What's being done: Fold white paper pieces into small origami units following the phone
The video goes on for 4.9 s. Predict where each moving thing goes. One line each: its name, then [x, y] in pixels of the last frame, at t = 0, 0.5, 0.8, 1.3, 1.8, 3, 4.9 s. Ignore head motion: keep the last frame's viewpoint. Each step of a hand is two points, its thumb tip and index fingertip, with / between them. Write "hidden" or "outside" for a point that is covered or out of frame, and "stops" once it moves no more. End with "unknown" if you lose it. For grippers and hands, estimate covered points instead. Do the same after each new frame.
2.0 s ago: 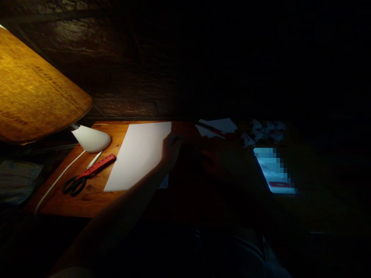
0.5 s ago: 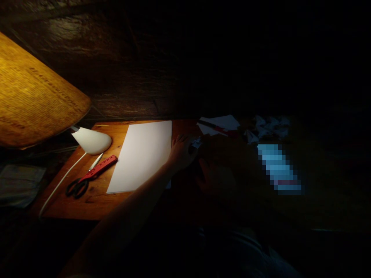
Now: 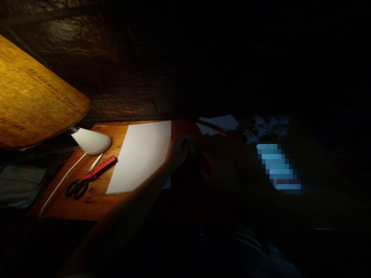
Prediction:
small folded white origami unit: [194, 150] [197, 152] [197, 152] [200, 149] [198, 149] [201, 150] hidden
left hand: [189, 140]/[192, 141] [191, 143]/[194, 142] [191, 145]/[194, 145] [186, 141]/[189, 141] [186, 140]/[188, 141] [191, 154]/[203, 146] [197, 148]/[199, 147]
right hand: [200, 166]/[199, 156] [204, 163]/[203, 146] [205, 161]/[203, 149] [204, 162]/[198, 155] [202, 166]/[200, 162] [204, 156]/[203, 155] [252, 120]/[251, 123]

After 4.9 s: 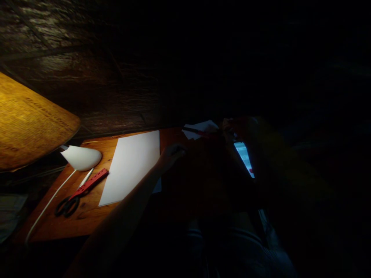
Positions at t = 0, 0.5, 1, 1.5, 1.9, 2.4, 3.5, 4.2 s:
left hand: [184, 152]/[185, 151] [185, 153]/[186, 152] [183, 151]/[185, 151] [184, 152]/[186, 152] [164, 148]/[165, 140] [146, 174]/[152, 148] [146, 168]/[152, 149] [147, 177]/[153, 148]

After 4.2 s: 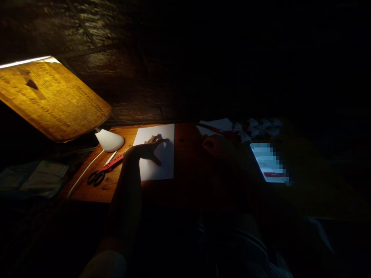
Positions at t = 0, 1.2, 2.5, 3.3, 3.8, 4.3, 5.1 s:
white paper sheet: [154, 152] [154, 152] [184, 158] [201, 145] [209, 138] [211, 136] [204, 142]
left hand: [159, 165]/[167, 140] [160, 179]/[164, 159] [203, 185]/[206, 184] [183, 132]/[181, 134] [175, 147]/[173, 134] [171, 146]/[172, 135] [187, 139]/[186, 132]
right hand: [207, 145]/[204, 146] [204, 147]/[202, 146] [198, 143]/[200, 147] [212, 130]/[215, 132] [223, 126]/[225, 127] [223, 125]/[224, 125] [215, 131]/[215, 127]

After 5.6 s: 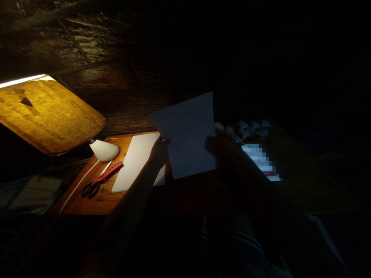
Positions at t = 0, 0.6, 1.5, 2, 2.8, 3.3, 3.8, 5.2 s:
white paper sheet: [188, 137] [194, 151] [194, 141] [188, 139] [190, 136] [190, 136] [190, 129] [184, 138]
left hand: [172, 140]/[170, 129] [171, 142]/[170, 144] [180, 144]/[171, 136] [174, 141]/[167, 133] [180, 146]/[173, 139] [181, 146]/[175, 140] [182, 143]/[177, 137] [189, 150]/[173, 134]
right hand: [207, 139]/[208, 133] [217, 121]/[208, 133] unknown

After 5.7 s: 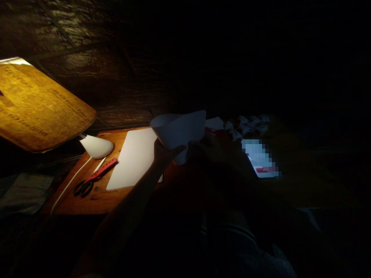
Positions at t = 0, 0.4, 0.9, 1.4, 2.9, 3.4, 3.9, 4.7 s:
white paper sheet: [181, 134] [180, 134] [172, 130] [173, 131] [188, 132] [189, 130] [189, 140] [188, 144]
left hand: [185, 146]/[172, 133] [184, 145]/[170, 132] [174, 136]/[167, 129] [175, 136]/[168, 128] [174, 136]/[161, 122] [177, 142]/[168, 129] [179, 146]/[166, 131] [174, 136]/[164, 131]
right hand: [189, 142]/[190, 136] [188, 141]/[190, 134] [190, 139]/[189, 138] [188, 140]/[188, 140] [207, 128]/[206, 123] [204, 132]/[204, 124] [206, 137]/[208, 121] unknown

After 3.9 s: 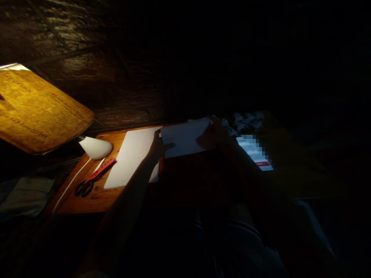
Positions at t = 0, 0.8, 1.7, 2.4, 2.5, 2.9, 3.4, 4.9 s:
white paper sheet: [185, 138] [185, 142] [187, 149] stops
left hand: [175, 145]/[163, 130] [170, 135]/[162, 130] [177, 149]/[181, 138] [179, 155]/[185, 138] [179, 155]/[185, 138] [183, 155]/[186, 139] stops

